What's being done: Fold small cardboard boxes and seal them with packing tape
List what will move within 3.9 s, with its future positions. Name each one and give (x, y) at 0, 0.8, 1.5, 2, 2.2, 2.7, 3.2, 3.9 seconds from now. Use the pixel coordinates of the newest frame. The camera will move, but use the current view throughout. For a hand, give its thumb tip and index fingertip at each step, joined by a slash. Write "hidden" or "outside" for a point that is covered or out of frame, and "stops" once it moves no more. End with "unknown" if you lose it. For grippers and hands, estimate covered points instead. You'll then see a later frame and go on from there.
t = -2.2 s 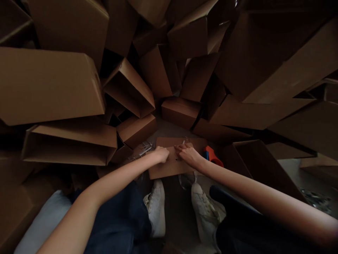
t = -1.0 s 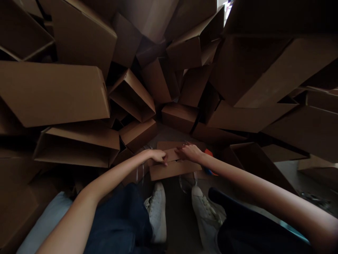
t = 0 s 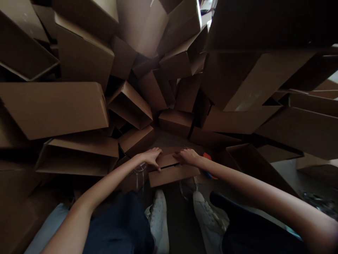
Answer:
large open cardboard box: (275, 24) (275, 24) (275, 24) outside outside (261, 12) (273, 9) (290, 4)
left hand: (162, 171)/(163, 156) (167, 168)/(162, 154) (168, 166)/(160, 154) stops
right hand: (180, 163)/(175, 156) (180, 164)/(172, 156) (180, 162)/(171, 154) (241, 65)/(267, 44) (239, 66)/(264, 42) (234, 75)/(265, 47) unknown

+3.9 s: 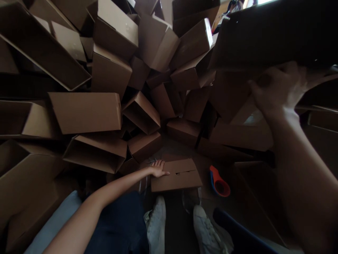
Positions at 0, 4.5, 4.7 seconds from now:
large open cardboard box: (277, 38) (252, 50) (252, 50)
left hand: (171, 172)/(164, 162) (175, 179)/(173, 160) (172, 177)/(171, 160)
right hand: (250, 83)/(256, 82) (188, 176)/(191, 166) (188, 174)/(192, 166)

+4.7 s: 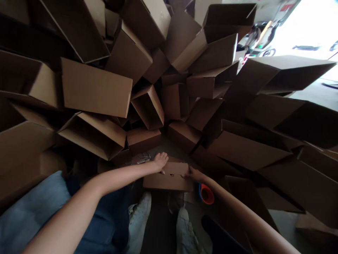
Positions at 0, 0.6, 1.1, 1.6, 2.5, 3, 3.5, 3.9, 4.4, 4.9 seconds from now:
left hand: (166, 176)/(167, 160) (157, 177)/(153, 173) (158, 177)/(152, 172) (160, 174)/(152, 171) stops
right hand: (181, 176)/(185, 170) (184, 175)/(184, 168) (184, 178)/(180, 165) (182, 178)/(179, 165) stops

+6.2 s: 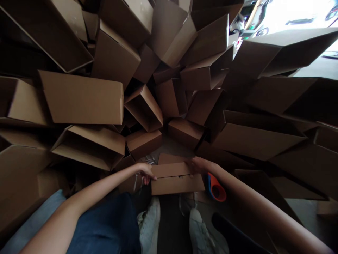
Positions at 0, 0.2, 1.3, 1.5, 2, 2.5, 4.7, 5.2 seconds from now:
blue and orange tape dispenser: (216, 188) (216, 188) (216, 188) (216, 188) (216, 188) (216, 188) hidden (182, 164)
left hand: (160, 183)/(150, 181) (160, 183)/(150, 180) (158, 183)/(152, 182) (158, 184)/(152, 181) (158, 182)/(150, 184) (156, 181)/(149, 181) (179, 179)/(169, 190) (178, 180)/(169, 186)
right hand: (193, 177)/(185, 166) (193, 176)/(187, 166) (192, 177)/(183, 165) (193, 177)/(183, 164) (192, 178)/(182, 160) unknown

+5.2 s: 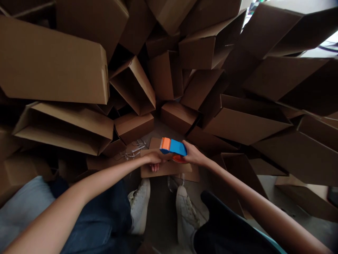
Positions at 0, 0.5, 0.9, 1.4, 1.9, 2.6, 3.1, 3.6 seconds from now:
blue and orange tape dispenser: (174, 149) (175, 156) (175, 158) (175, 157) (173, 158) (178, 155) (176, 158) (202, 151)
left hand: (168, 162)/(159, 169) (164, 165)/(158, 170) (152, 169)/(152, 168) (161, 161)/(161, 160) unknown
right hand: (177, 158)/(181, 149) (179, 159)/(178, 151) (181, 159)/(177, 151) (179, 160)/(177, 150) (179, 161)/(177, 153) (183, 159)/(180, 151) (185, 160)/(179, 153) (210, 153)/(198, 140)

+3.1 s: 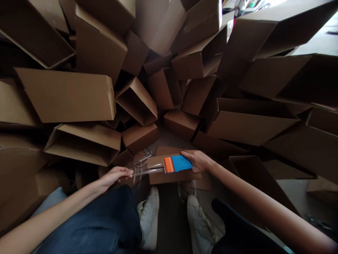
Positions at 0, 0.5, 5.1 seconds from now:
blue and orange tape dispenser: (177, 164) (194, 155) (247, 121)
left hand: (134, 173)/(133, 176) (133, 160)/(129, 164) (156, 175)/(149, 168)
right hand: (190, 166)/(183, 159) (209, 157)/(197, 145) (252, 119)/(257, 102)

